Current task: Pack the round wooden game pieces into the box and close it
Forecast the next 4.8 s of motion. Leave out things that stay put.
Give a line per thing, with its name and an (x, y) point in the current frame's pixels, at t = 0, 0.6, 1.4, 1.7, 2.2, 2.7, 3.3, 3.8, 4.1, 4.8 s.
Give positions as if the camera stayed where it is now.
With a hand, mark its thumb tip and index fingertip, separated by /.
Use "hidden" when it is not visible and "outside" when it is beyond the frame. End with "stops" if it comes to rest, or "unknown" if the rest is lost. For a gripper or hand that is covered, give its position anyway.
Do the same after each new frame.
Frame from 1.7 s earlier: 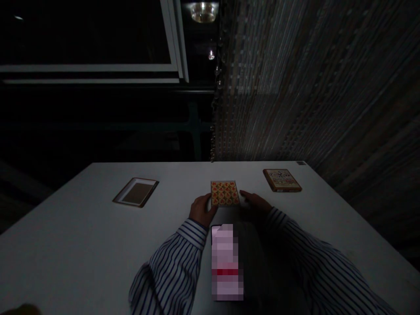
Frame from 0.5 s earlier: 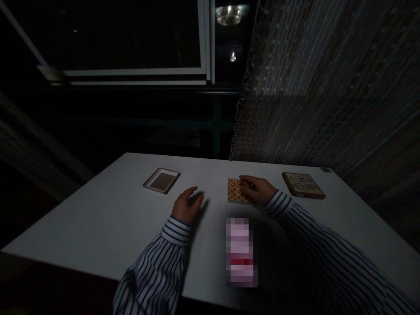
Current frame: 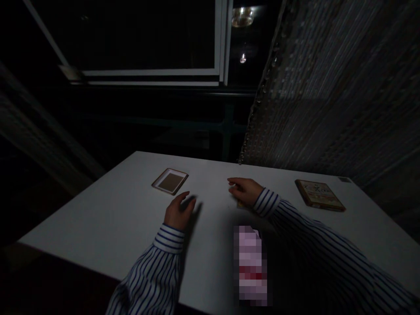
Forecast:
printed cardboard chess box lid: (170, 181) (170, 181) (170, 181) (170, 181) (169, 180) (170, 178) (174, 173) (186, 171) (198, 171) (227, 177)
left hand: (194, 200)/(189, 193) (173, 198)/(168, 191) (175, 194)/(166, 188) (174, 193)/(167, 187) (174, 192)/(167, 186) (168, 190)/(163, 184) (166, 188)/(162, 183) (175, 187)/(171, 180) (186, 188)/(183, 180) (214, 191)/(211, 182)
right hand: (230, 190)/(226, 180) (204, 187)/(201, 181) (192, 179)/(191, 176) (186, 175)/(186, 175) (185, 174)/(184, 176) (188, 175)/(186, 175) (193, 175)/(192, 172) (205, 176)/(205, 172) (217, 180)/(218, 175) (247, 191)/(247, 184)

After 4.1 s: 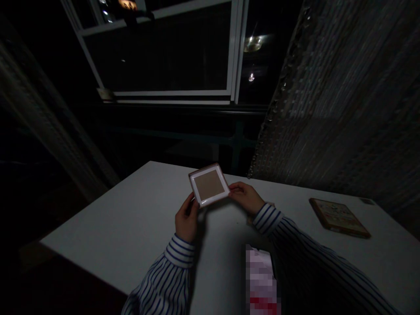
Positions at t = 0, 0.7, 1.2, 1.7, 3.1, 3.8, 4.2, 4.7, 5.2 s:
printed cardboard chess box lid: (209, 185) (238, 192) (253, 196) (260, 200) (262, 208) (265, 211) (265, 214) (265, 219) (264, 219)
left hand: (198, 201)/(194, 192) (226, 206)/(222, 196) (238, 207)/(235, 196) (246, 209)/(242, 199) (244, 211)/(242, 204) (242, 212)/(242, 205) (246, 218)/(240, 201) (247, 219)/(244, 204) (247, 219)/(244, 208)
right hand: (228, 194)/(230, 189) (259, 208)/(259, 201) (273, 216)/(272, 208) (280, 222)/(280, 214) (284, 229)/(281, 215) (290, 232)/(286, 220) (291, 232)/(286, 218) (288, 232)/(284, 219) (289, 232)/(286, 216)

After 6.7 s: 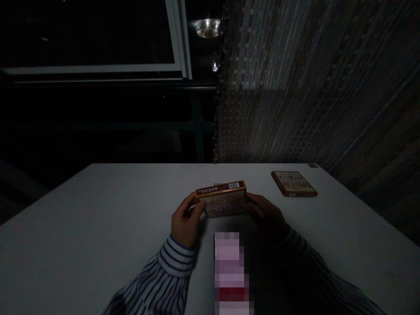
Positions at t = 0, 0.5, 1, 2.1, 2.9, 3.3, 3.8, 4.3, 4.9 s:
printed cardboard chess box lid: (222, 199) (223, 200) (222, 200) (223, 203) (227, 207) (229, 207) (223, 201) (218, 193) (223, 193)
left hand: (203, 202)/(199, 192) (205, 204)/(200, 193) (201, 201)/(197, 192) (201, 199)/(199, 198) (207, 204)/(206, 200) (211, 206)/(209, 201) (204, 201)/(202, 198) (201, 199)/(198, 197) (208, 203)/(204, 200)
right hand: (246, 207)/(242, 194) (247, 205)/(243, 192) (249, 203)/(245, 191) (248, 202)/(243, 197) (252, 198)/(246, 196) (254, 198)/(248, 193) (252, 199)/(248, 187) (245, 208)/(241, 192) (245, 205)/(242, 192)

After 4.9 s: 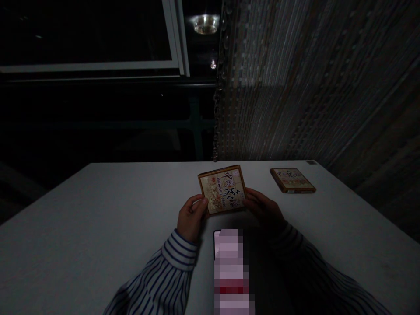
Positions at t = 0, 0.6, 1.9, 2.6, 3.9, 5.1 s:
left hand: (208, 200)/(204, 197) (201, 199)/(193, 185) (201, 197)/(197, 190) (205, 198)/(200, 192) (210, 202)/(207, 196) (217, 212)/(213, 192)

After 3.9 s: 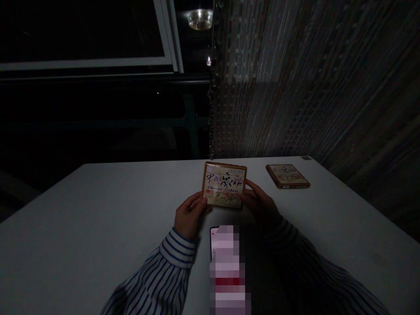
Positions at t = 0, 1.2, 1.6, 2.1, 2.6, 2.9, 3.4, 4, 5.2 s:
printed cardboard chess box lid: (224, 185) (224, 184) (224, 187) (223, 188) (220, 185) (219, 186) (220, 187) (221, 189) (229, 167)
left hand: (206, 200)/(203, 193) (213, 209)/(209, 189) (211, 209)/(210, 194) (210, 209)/(212, 196) (207, 207)/(208, 193) (207, 207)/(208, 192) (208, 207)/(207, 192) (207, 207)/(205, 191) (213, 170)/(213, 160)
right hand: (240, 196)/(242, 179) (243, 194)/(241, 182) (244, 194)/(242, 183) (244, 193)/(239, 185) (246, 193)/(242, 183) (240, 204)/(237, 189) (241, 203)/(238, 191) (243, 202)/(239, 189) (251, 171)/(247, 161)

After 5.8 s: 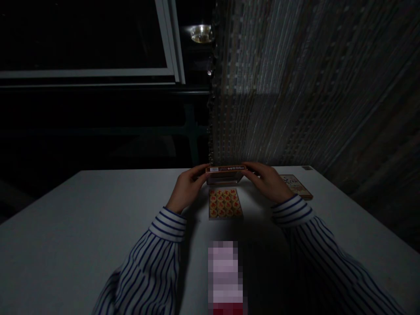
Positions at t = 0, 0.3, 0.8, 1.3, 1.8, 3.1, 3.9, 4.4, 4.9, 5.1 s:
left hand: (210, 173)/(211, 165) (207, 174)/(208, 166) (208, 175)/(209, 168) (209, 177)/(211, 170) (209, 178)/(211, 171) (210, 179)/(212, 172) stops
right hand: (244, 172)/(240, 164) (238, 173)/(234, 168) (239, 174)/(234, 172) (239, 175)/(235, 173) (239, 176)/(235, 174) (240, 177)/(236, 175) stops

